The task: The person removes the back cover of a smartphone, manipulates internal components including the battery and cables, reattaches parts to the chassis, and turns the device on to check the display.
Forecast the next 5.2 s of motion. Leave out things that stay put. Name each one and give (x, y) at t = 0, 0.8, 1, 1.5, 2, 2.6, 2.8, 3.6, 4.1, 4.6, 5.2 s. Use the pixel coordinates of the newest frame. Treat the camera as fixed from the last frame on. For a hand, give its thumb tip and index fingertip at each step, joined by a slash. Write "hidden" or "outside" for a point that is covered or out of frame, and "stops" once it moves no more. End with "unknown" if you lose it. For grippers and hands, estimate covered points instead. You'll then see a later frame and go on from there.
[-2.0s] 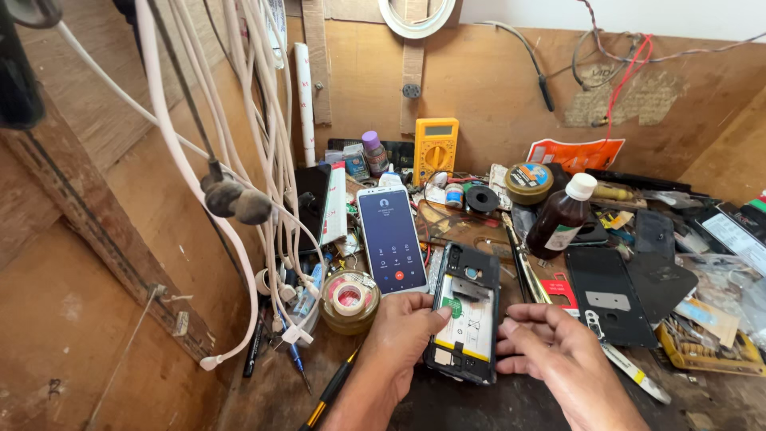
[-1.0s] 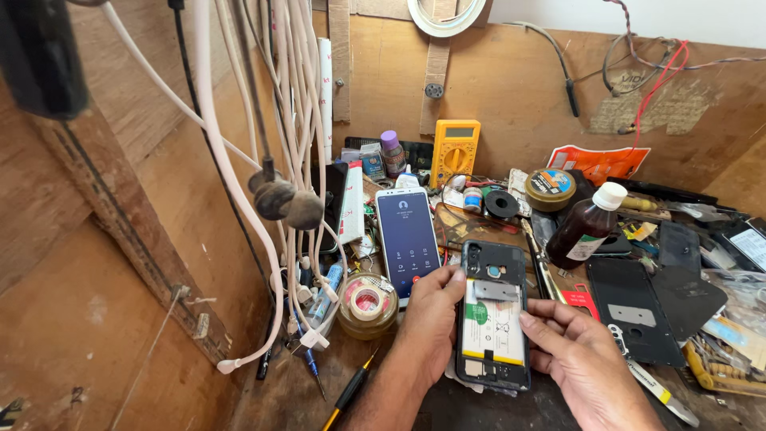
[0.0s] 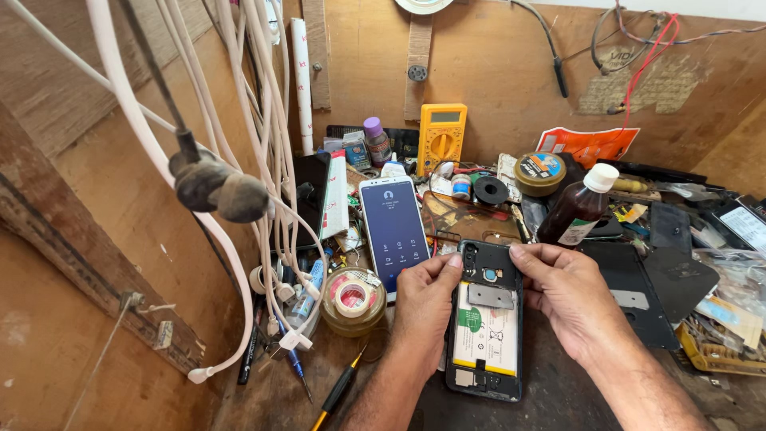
left hand: (457, 257)/(473, 259) (467, 275)/(474, 258) (466, 275)/(473, 256) (468, 274)/(470, 256) (467, 277)/(474, 261) (466, 277)/(475, 261) (467, 276)/(477, 262) (466, 268)/(477, 260) (463, 270)/(469, 259) (465, 267)/(470, 253) (458, 255)/(473, 253)
right hand: (519, 251)/(509, 258) (464, 257)/(471, 247) (467, 243)/(469, 250) (464, 253)/(470, 244) (466, 247)/(470, 244) (512, 216)/(521, 215) (528, 232)/(532, 224) (526, 269)/(518, 267) (493, 275)/(504, 258) (522, 249)/(509, 262) (517, 251)/(508, 262)

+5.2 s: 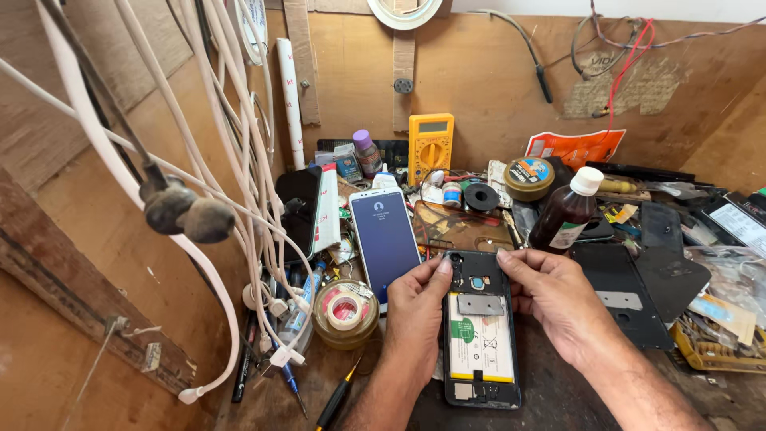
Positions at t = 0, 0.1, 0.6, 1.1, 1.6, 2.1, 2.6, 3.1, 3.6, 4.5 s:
left hand: (447, 262)/(462, 260) (446, 262)/(461, 260) (444, 258)/(459, 259) (467, 285)/(469, 265) (469, 290)/(470, 267) (478, 296)/(476, 281) (479, 299)/(476, 279) (479, 298)/(476, 284) (451, 270)/(472, 277) (454, 263)/(471, 270)
right hand: (505, 256)/(497, 267) (505, 256)/(499, 267) (504, 256)/(496, 266) (504, 259)/(495, 261) (493, 256)/(499, 248) (415, 269)/(435, 210) (400, 283)/(412, 191) (396, 286)/(410, 190) (450, 223)/(462, 194) (504, 261)/(499, 264)

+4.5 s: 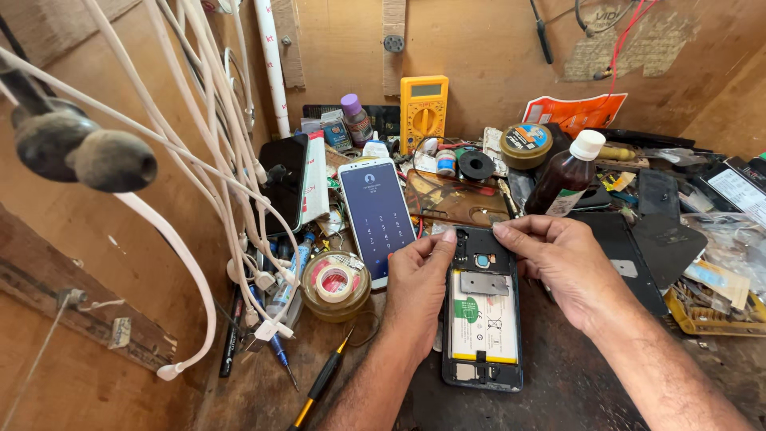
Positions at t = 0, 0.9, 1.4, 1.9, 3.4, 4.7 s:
black smartphone with exposed battery: (483, 306) (484, 306) (483, 305) (484, 305) (494, 302) (482, 282)
left hand: (450, 232)/(467, 240) (442, 229)/(464, 239) (444, 227)/(462, 235) (443, 221)/(465, 243) (471, 261)/(485, 244) (407, 228)/(473, 220)
right hand: (502, 230)/(497, 234) (501, 233)/(491, 235) (497, 230)/(488, 233) (496, 231)/(488, 236) (474, 282)/(472, 221) (478, 305)/(499, 260)

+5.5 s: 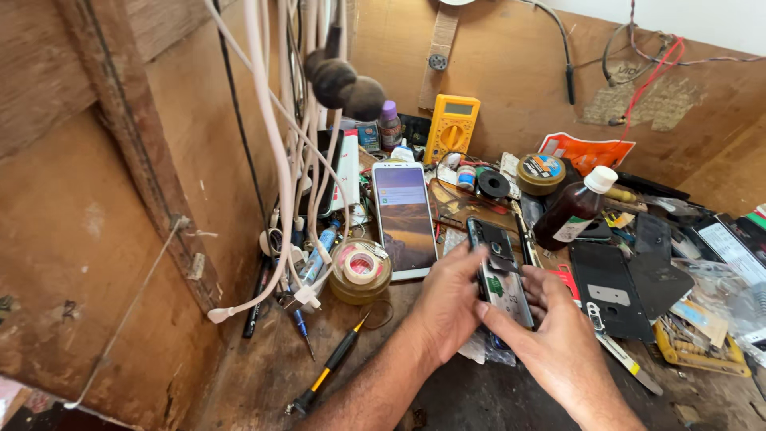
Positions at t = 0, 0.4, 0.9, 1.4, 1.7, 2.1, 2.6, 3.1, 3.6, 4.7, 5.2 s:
black smartphone with exposed battery: (500, 280) (498, 279) (501, 279) (501, 281) (504, 282) (505, 280) (510, 272) (514, 273) (514, 271) (533, 297) (520, 315)
left hand: (484, 246)/(499, 241) (491, 270)/(490, 243) (489, 270)/(488, 244) (489, 273)/(489, 246) (489, 274)/(491, 245) (493, 274)/(493, 245) (501, 272)/(497, 229) (504, 273)/(499, 229) (505, 273)/(501, 229) (513, 249)/(522, 249) (500, 247)/(508, 251)
right hand: (487, 311)/(524, 273) (523, 342)/(534, 309) (513, 342)/(516, 318) (514, 342)/(514, 322) (514, 346)/(518, 327) (515, 346)/(520, 329) (572, 327)/(557, 327) (564, 324)/(544, 331) (562, 328)/(547, 329) (574, 302)/(554, 302) (556, 293)/(538, 293)

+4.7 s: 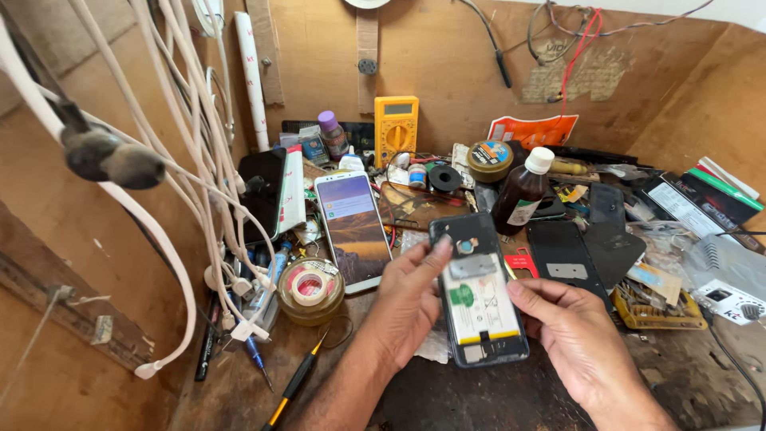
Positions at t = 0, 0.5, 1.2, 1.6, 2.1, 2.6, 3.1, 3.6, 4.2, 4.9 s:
black smartphone with exposed battery: (476, 289) (467, 309) (475, 318) (476, 319) (476, 323) (476, 322) (474, 315) stops
left hand: (444, 246)/(457, 243) (435, 244)/(446, 246) (435, 243)/(453, 254) (428, 244)/(447, 256) (430, 247)/(446, 254) (428, 246)/(447, 258) (424, 244)/(445, 256) (424, 243)/(443, 254) stops
right hand: (519, 287)/(502, 288) (500, 280)/(485, 282) (488, 245)/(478, 249) (491, 239)/(483, 247) (489, 243)/(485, 249) (492, 249)/(483, 249) (502, 280)/(490, 278) (485, 295)/(494, 279) stops

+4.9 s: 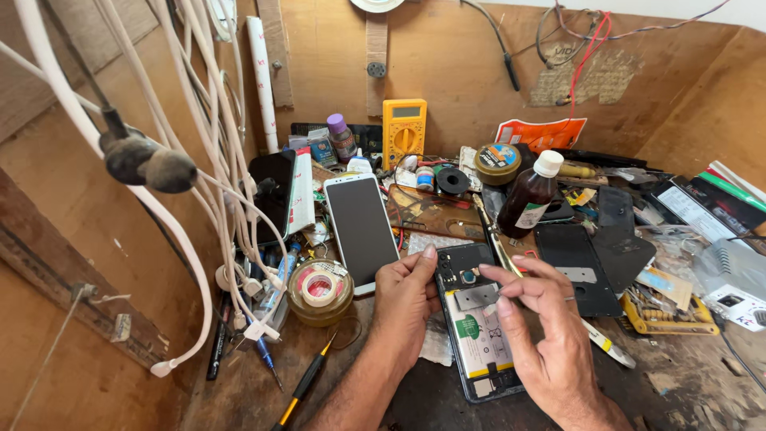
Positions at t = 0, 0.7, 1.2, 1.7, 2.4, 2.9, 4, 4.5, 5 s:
right hand: (501, 301)/(508, 290) (512, 310)/(514, 299) (482, 323)/(493, 295) (521, 321)/(520, 314) (499, 343)/(503, 329) (504, 312)/(497, 299) (500, 310)/(491, 298) (507, 318)/(492, 303) (509, 323)/(499, 308)

